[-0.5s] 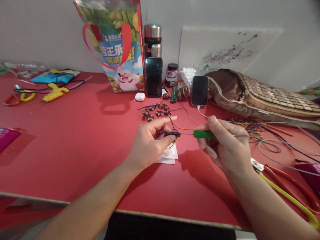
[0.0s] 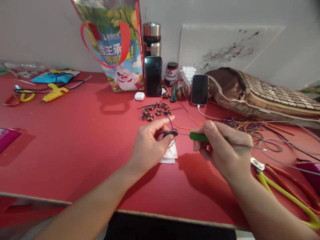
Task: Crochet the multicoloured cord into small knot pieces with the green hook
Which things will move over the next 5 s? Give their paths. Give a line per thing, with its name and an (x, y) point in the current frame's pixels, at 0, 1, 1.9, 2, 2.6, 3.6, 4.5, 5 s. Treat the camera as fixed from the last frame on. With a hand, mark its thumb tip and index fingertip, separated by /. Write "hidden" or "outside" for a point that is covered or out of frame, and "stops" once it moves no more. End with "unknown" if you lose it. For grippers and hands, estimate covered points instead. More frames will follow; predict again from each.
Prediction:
green-handled crochet hook: (201, 137) (191, 140) (191, 148) (194, 148) (200, 138) (201, 136) (199, 135) (196, 130)
multicoloured crocheted cord piece: (171, 133) (168, 129) (167, 126) (168, 126) (168, 127) (168, 127) (175, 133) (173, 126)
left hand: (175, 135)/(175, 118) (176, 131)/(173, 117) (170, 126)/(171, 109) (169, 126)/(172, 113) (167, 127)/(176, 126) (167, 128)/(176, 128) (180, 133)/(181, 113) (175, 127)/(171, 111)
right hand: (202, 121)/(193, 137) (184, 139)/(178, 134) (180, 143)/(174, 136) (183, 141)/(176, 136) (191, 135)/(187, 138) (194, 129)/(191, 138) (199, 127)/(195, 133) (195, 123)/(188, 125)

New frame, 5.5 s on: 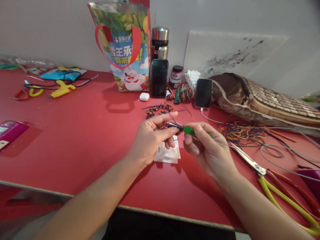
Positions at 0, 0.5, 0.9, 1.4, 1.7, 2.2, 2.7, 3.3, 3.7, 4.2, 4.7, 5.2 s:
green-handled crochet hook: (194, 132) (196, 132) (197, 134) (204, 135) (208, 136) (212, 139) (214, 140) (199, 132) (200, 130) (201, 130) (198, 130) (196, 134)
multicoloured crocheted cord piece: (177, 129) (180, 129) (181, 129) (179, 130) (178, 131) (177, 137) (178, 143) (180, 128) (179, 126) (178, 125) (180, 128) (179, 129)
left hand: (183, 128)/(179, 113) (189, 130)/(181, 111) (187, 129)/(182, 112) (184, 132)/(180, 111) (185, 135)/(182, 112) (182, 143)/(188, 121) (186, 148)/(194, 127) (192, 133)/(184, 115) (188, 132)/(181, 114) (187, 131)/(179, 111) (191, 132)/(179, 109) (190, 131)/(173, 106)
right hand: (193, 125)/(187, 128) (196, 125)/(190, 128) (200, 134)/(193, 127) (205, 130)/(198, 128) (208, 130)/(202, 131) (209, 132)/(205, 136) (211, 132)/(203, 137) (204, 126)/(194, 126) (204, 125)/(195, 123) (204, 125)/(195, 124) (201, 127)/(194, 124) (194, 131)/(188, 126)

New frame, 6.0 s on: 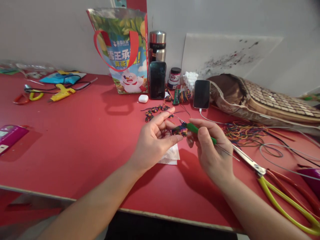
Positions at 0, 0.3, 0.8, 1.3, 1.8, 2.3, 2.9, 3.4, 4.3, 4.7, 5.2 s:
green-handled crochet hook: (198, 131) (195, 137) (206, 137) (209, 137) (208, 138) (209, 137) (207, 139) (209, 138) (197, 138) (193, 137) (193, 132)
multicoloured crocheted cord piece: (180, 130) (179, 133) (184, 136) (186, 134) (184, 134) (183, 135) (182, 137) (184, 133) (176, 129) stops
left hand: (190, 135)/(176, 108) (194, 138)/(182, 111) (184, 132)/(179, 114) (183, 128)/(178, 115) (182, 131)/(179, 112) (179, 130)/(178, 113) (181, 128)/(179, 112) (188, 134)/(179, 109) (182, 129)/(169, 105) (184, 131)/(172, 108) (181, 130)/(169, 109)
right hand: (200, 129)/(193, 122) (185, 136)/(184, 126) (189, 133)/(193, 129) (191, 132)/(194, 127) (190, 133)/(192, 128) (191, 133)/(193, 129) (189, 135)/(192, 130) (190, 134)/(194, 129) (191, 137)/(189, 125) (186, 137)/(183, 126) (195, 130)/(188, 124)

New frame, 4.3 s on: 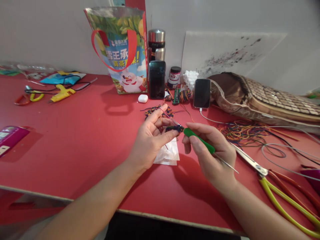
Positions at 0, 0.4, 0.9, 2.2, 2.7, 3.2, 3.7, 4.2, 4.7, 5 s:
green-handled crochet hook: (197, 139) (192, 138) (192, 133) (197, 132) (196, 134) (194, 140) (192, 139) (195, 137) (198, 139) (203, 140)
multicoloured crocheted cord piece: (175, 129) (177, 132) (175, 131) (171, 125) (171, 132) (176, 133) (174, 133) (176, 133) (180, 143) (180, 145)
left hand: (181, 130)/(168, 105) (183, 132)/(171, 108) (180, 131)/(168, 109) (180, 128)/(167, 103) (184, 136)/(170, 103) (188, 134)/(171, 107) (190, 136)/(167, 105) (186, 138)/(172, 106) (192, 151)/(182, 113) (190, 149)/(182, 114)
right hand: (190, 138)/(188, 126) (185, 138)/(182, 126) (194, 130)/(187, 125) (198, 127)/(190, 123) (200, 128)/(190, 126) (191, 139)/(187, 124) (188, 139)/(179, 129) (199, 135)/(187, 128) (196, 128)/(189, 139) (200, 130)/(195, 138)

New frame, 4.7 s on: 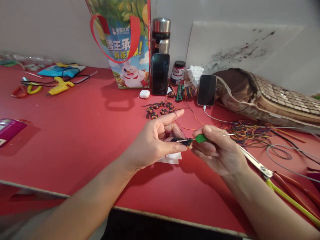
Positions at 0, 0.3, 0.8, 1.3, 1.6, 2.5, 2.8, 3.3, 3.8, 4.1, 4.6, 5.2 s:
green-handled crochet hook: (204, 138) (210, 139) (213, 137) (212, 137) (211, 136) (204, 144) (203, 148) (202, 146) (190, 149) (194, 152) (212, 143) (213, 136)
multicoloured crocheted cord piece: (184, 141) (184, 143) (182, 141) (180, 138) (178, 137) (172, 130) (172, 129) (173, 129) (173, 127) (173, 127) (175, 131) (184, 137)
left hand: (197, 150)/(186, 109) (194, 149)/(186, 111) (192, 144)/(182, 110) (192, 140)/(177, 111) (190, 138)/(176, 111) (181, 132)/(165, 109) (180, 132)/(164, 110) (181, 129)/(166, 107) (179, 127)/(169, 107) (177, 127)/(171, 100) (178, 130)/(181, 105) (188, 135)/(191, 112)
right hand: (202, 126)/(194, 138) (207, 129)/(200, 137) (209, 129)/(201, 135) (208, 128)/(201, 133) (206, 127)/(200, 133) (196, 134)/(189, 142) (192, 138)/(184, 140) (189, 139)/(181, 137) (178, 142)/(172, 132) (182, 144)/(176, 135) (197, 137)/(191, 138) (210, 129)/(203, 136)

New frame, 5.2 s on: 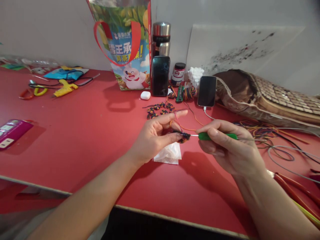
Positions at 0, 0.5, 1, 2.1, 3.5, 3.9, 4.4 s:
green-handled crochet hook: (211, 136) (204, 132) (200, 133) (204, 138) (205, 132) (200, 133) (193, 137)
multicoloured crocheted cord piece: (183, 137) (183, 128) (180, 128) (177, 130) (186, 131) (181, 131) (179, 132)
left hand: (187, 135)/(190, 113) (186, 130)/(183, 105) (188, 128)/(181, 107) (183, 128)/(179, 107) (193, 133)/(185, 108) (188, 130)/(179, 104) (189, 132)/(178, 111)
right hand: (208, 129)/(202, 136) (206, 124)/(196, 125) (203, 128)/(194, 124) (201, 137)/(192, 129) (206, 124)/(196, 124) (199, 130)/(190, 125) (187, 137)/(180, 127)

